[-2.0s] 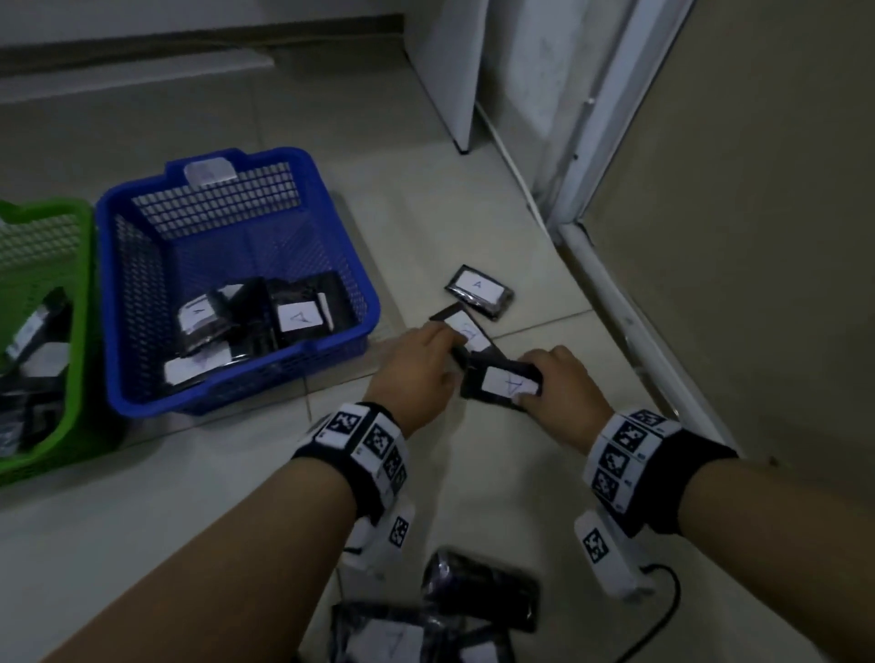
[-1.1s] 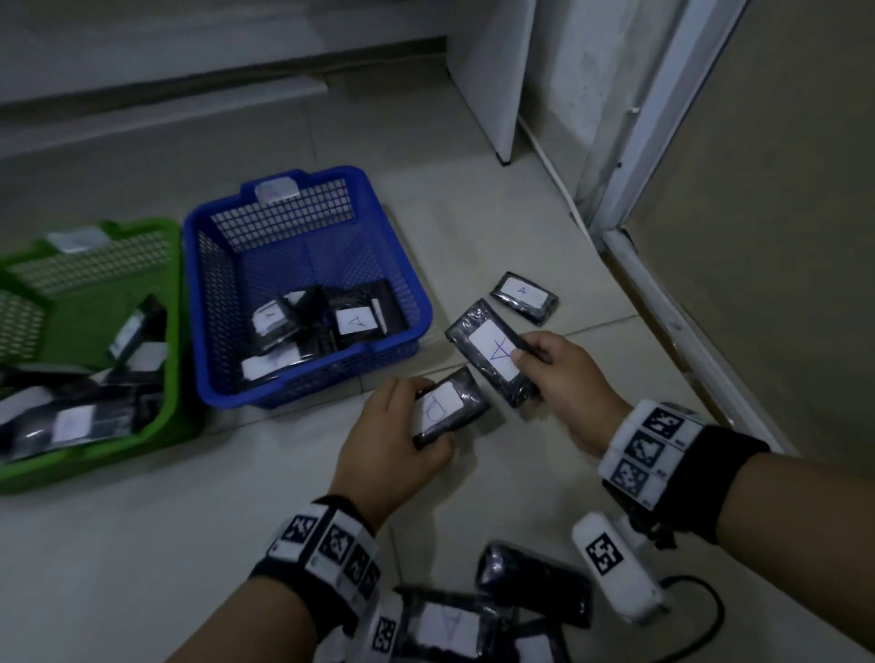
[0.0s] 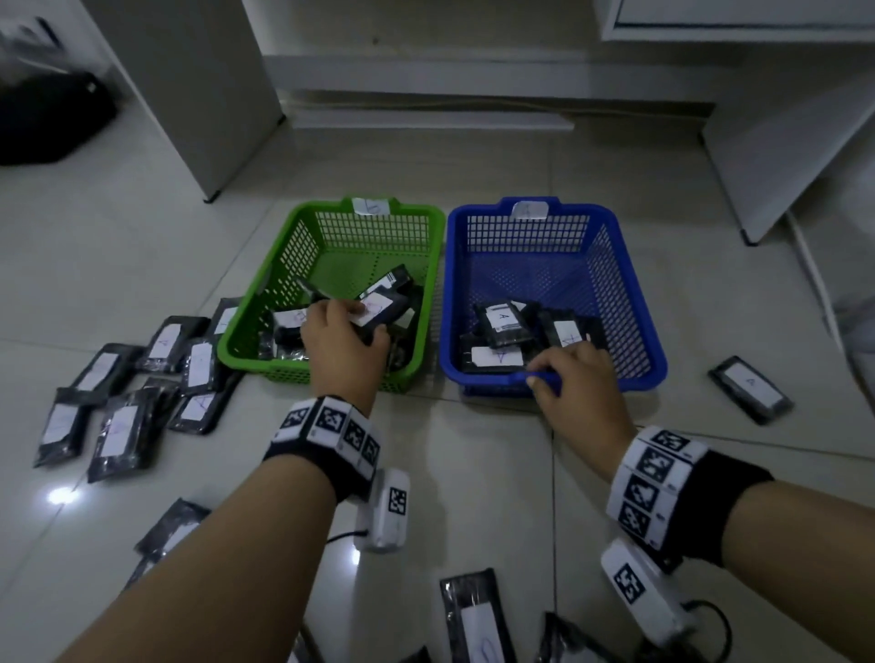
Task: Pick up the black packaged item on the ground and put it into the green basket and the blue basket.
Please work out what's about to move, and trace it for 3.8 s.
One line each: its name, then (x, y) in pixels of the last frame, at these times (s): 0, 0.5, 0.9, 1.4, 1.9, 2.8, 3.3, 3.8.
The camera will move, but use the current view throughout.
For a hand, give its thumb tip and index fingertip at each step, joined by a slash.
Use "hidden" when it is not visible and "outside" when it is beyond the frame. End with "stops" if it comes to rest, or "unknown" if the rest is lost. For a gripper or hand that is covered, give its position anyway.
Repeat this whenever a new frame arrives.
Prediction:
small black packet labelled A: (749, 388) (749, 388) (749, 388) (749, 388) (749, 388) (749, 388) (734, 395) (719, 481)
black packet labelled B: (477, 622) (477, 622) (485, 647) (474, 612) (377, 329) (398, 300) stops
black packet with white label: (574, 645) (574, 645) outside (577, 591) (508, 316) (469, 319) stops
left hand: (380, 328)/(362, 316) (418, 424)/(421, 404) outside/(492, 554) (473, 580)/(458, 559) (358, 345)/(354, 333) (531, 411)/(540, 398) (699, 607)/(706, 570) outside/(723, 653)
right hand: (533, 377)/(531, 371) (554, 422)/(531, 391) outside/(541, 600) (541, 573)/(549, 546) (508, 324)/(534, 270) (679, 372)/(658, 358) (742, 439)/(746, 401) (718, 522)/(727, 480)

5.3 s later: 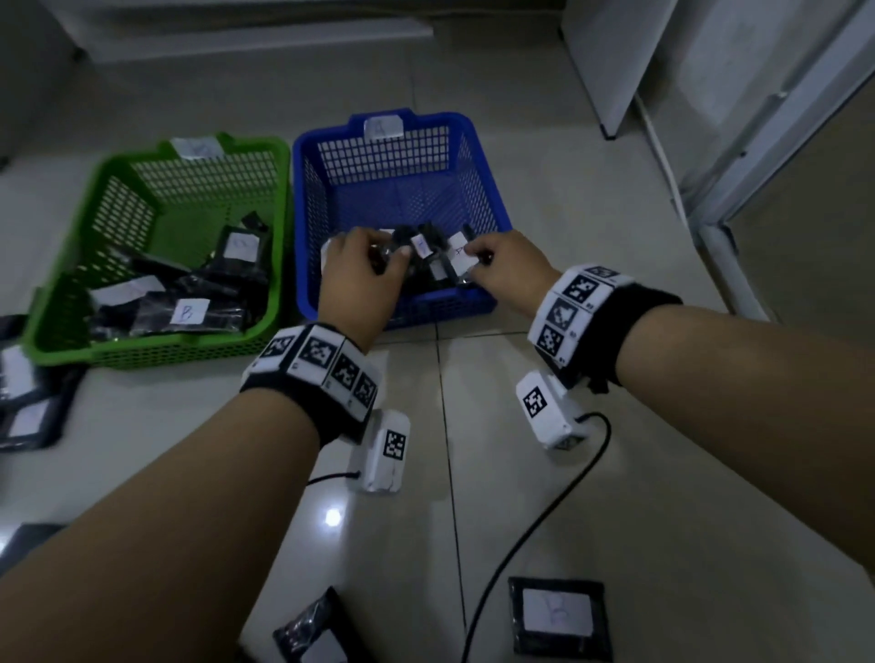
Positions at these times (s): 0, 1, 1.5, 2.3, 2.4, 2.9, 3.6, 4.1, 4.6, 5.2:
black packet labelled B: (559, 617) (526, 613) (431, 507) (203, 263) (193, 261) hidden hidden hidden hidden hidden
long black packet labelled A: (321, 636) outside (336, 517) (70, 229) (91, 241) (233, 219) (347, 225) stops
long black packet labelled B: (191, 640) (191, 640) (191, 640) (191, 640) (191, 640) (191, 640) (191, 640) (191, 640) (195, 652) (136, 406)
black packet labelled B: (58, 564) (58, 564) (58, 564) (58, 564) (58, 564) (58, 564) (58, 564) (58, 564) (69, 562) (1, 396)
left hand: (404, 250)/(388, 244) outside/(370, 616) (326, 540)/(317, 513) (17, 239)/outside (31, 255)/(31, 235) (166, 214)/(178, 202) (240, 311)/(259, 287) (49, 412)/(81, 394) (26, 602)/(63, 531) outside
right hand: (468, 273)/(466, 256) (536, 656)/(518, 584) (420, 495)/(428, 480) (224, 256)/(215, 263) (208, 250)/(208, 258) (336, 305)/(325, 267) (351, 368)/(341, 298) (212, 450)/(192, 408) outside/(168, 601) (123, 379)/(140, 357)

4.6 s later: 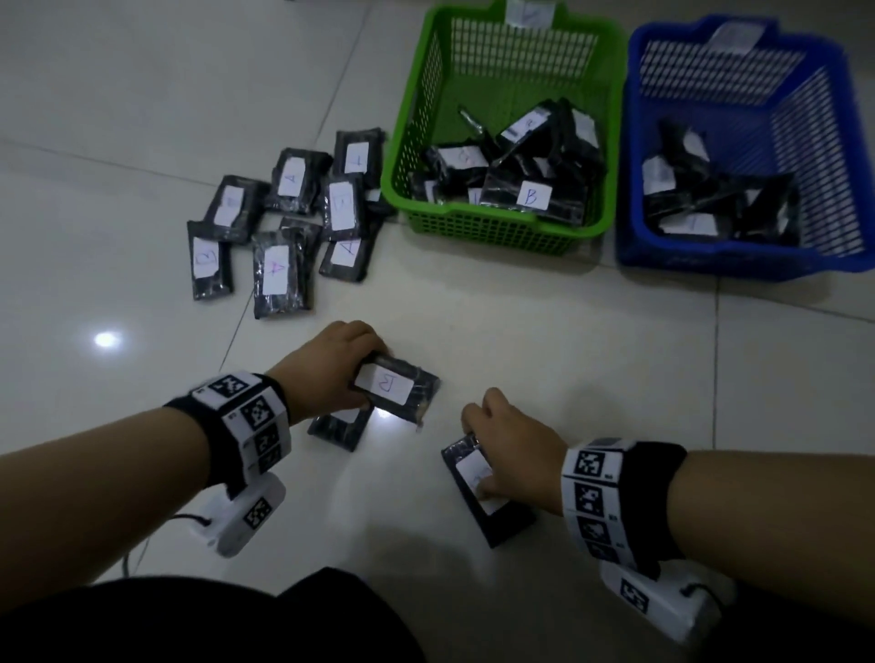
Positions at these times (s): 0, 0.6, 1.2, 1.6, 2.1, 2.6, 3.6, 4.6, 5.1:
long black packet labelled B: (485, 485) (487, 271) (525, 157) (518, 158) (518, 158) (518, 158) hidden hidden hidden
black packet labelled B: (394, 384) (419, 233) (461, 140) (429, 147) stops
black packet with white label: (342, 422) (342, 422) (342, 422) (342, 422) (346, 399) (359, 307) (594, 128) hidden hidden
wide black packet labelled A: (278, 272) (278, 272) (279, 271) (280, 270) (281, 270) (285, 258) (535, 111) (659, 122) (659, 122)
left hand: (368, 403)/(387, 358) (390, 237)/(389, 207) (437, 188)/(445, 167) (312, 227)/(323, 223) (292, 297)/(247, 268) (278, 277)/(270, 270) (542, 127)/(549, 119) (599, 136)/(604, 136) (295, 182)/(309, 181)
right hand: (477, 496)/(474, 441) (497, 247)/(501, 230) (528, 160)/(546, 144) (415, 268)/(398, 260) (354, 393)/(327, 348) (378, 298)/(377, 291) (609, 135)/(601, 124) (674, 218)/(672, 207) (405, 252)/(388, 238)

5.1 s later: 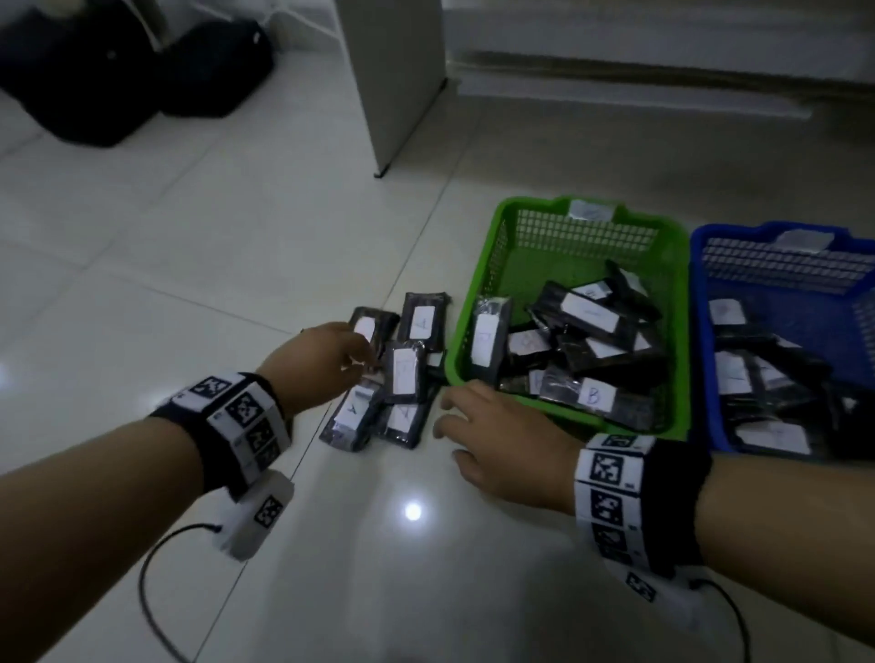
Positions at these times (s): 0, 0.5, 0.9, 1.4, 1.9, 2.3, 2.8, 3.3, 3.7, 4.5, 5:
black packet labelled A with barcode: (353, 414) (352, 411) (341, 397) (448, 338) (639, 320) (772, 347) (755, 338) stops
black packet labelled B: (405, 372) (403, 363) (389, 365) (509, 306) (572, 283) stops
black packet labelled B: (272, 404) (272, 404) (272, 404) (272, 404) (272, 404) (272, 404) (272, 404) (272, 404) (272, 403) (358, 382) (524, 348)
black packet labelled A: (402, 418) (402, 418) (402, 418) (402, 418) hidden hidden hidden (408, 410) (397, 409) (416, 370) (599, 341)
left hand: (365, 367)/(377, 364) (359, 438)/(340, 396) (340, 406)/(338, 404) (440, 352)/(441, 346) (622, 340)/(629, 311) (677, 430)/(700, 375) (536, 371)/(555, 362) (310, 438)/(291, 395) (290, 434)/(241, 395) (357, 404)/(358, 382) (514, 366)/(501, 328)
right hand: (464, 455)/(447, 433) (399, 398)/(392, 373) (398, 387)/(383, 373) (522, 331)/(510, 311) (647, 338)/(662, 325) (776, 370)/(768, 359) (624, 404)/(612, 381) (407, 443)/(387, 405) (388, 449)/(372, 432) (421, 377)/(432, 348) (602, 347)/(610, 343)

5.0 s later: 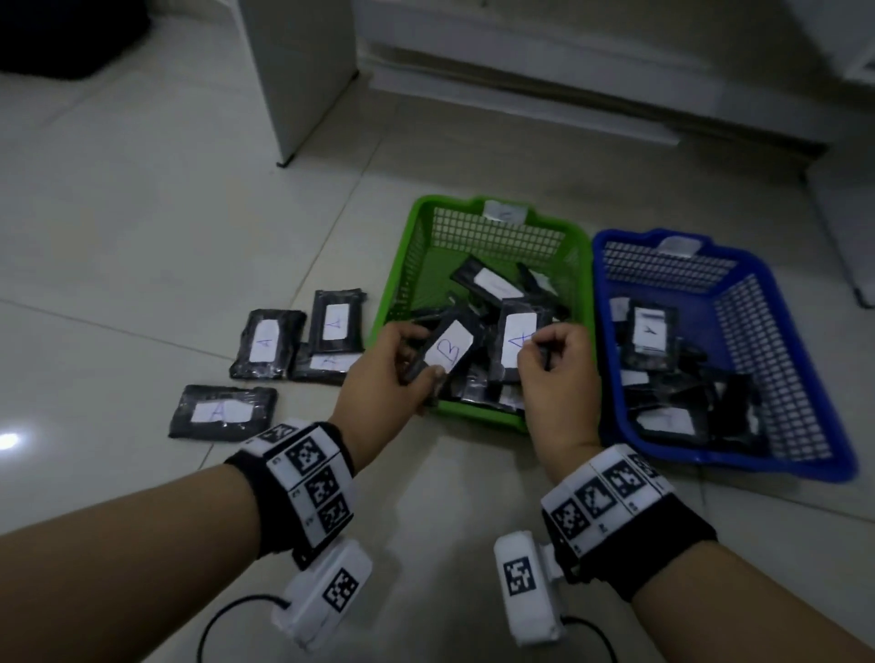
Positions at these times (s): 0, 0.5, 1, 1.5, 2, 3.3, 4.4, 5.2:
black packet labelled B: (447, 349) (494, 317) stops
black packet labelled A: (520, 339) (665, 345) (656, 346) (656, 346) hidden hidden hidden hidden
black packet labelled A: (223, 411) (223, 411) (223, 411) (234, 412) (221, 414) (529, 227) (652, 342) (649, 343)
narrow black packet labelled A: (328, 364) (328, 364) (328, 364) (328, 364) (323, 366) (652, 280) hidden hidden
left hand: (437, 368)/(423, 328) (483, 359)/(480, 318) (408, 362)/(419, 345) (227, 437)/(213, 383) (221, 443)/(203, 401) (515, 216)/(516, 185) (630, 308)/(600, 295) (283, 364)/(254, 322)
right hand: (523, 344)/(531, 340) (658, 371)/(680, 346) (534, 363)/(529, 332) (304, 392)/(286, 366) (333, 399)/(305, 363) (648, 330)/(662, 272) (701, 322)/(693, 294) (321, 348)/(324, 301)

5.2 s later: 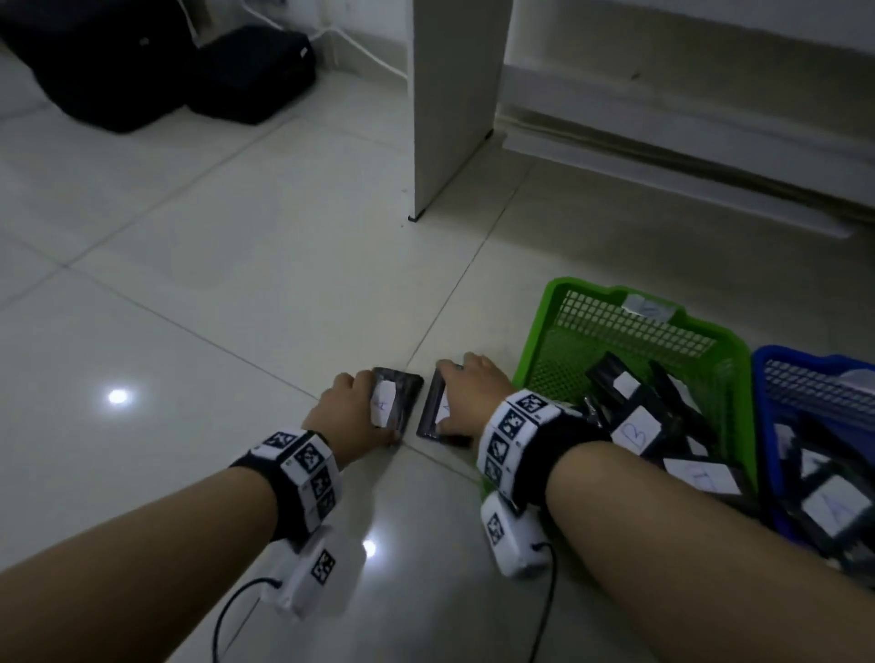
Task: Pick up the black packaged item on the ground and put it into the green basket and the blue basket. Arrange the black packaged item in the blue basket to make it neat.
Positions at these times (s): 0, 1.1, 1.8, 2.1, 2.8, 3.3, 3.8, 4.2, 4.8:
black packet labelled A: (390, 402) (469, 337) (826, 398) (826, 415) (797, 415) (797, 415) (797, 415) (809, 413) (832, 413)
black packet labelled A: (443, 407) (522, 370) outside outside outside (844, 471) (855, 483) outside (874, 443)
left hand: (396, 436)/(373, 384) (450, 352)/(450, 335) (826, 393)/(814, 368) (854, 425)/(830, 395) (798, 460)/(796, 433) (776, 461)/(784, 419) (799, 446)/(796, 411) (841, 439)/(784, 407) (868, 451)/(815, 399)
right hand: (437, 429)/(445, 376) (546, 356)/(551, 342) outside outside outside (867, 494)/(844, 448) (873, 509)/(857, 455) outside outside

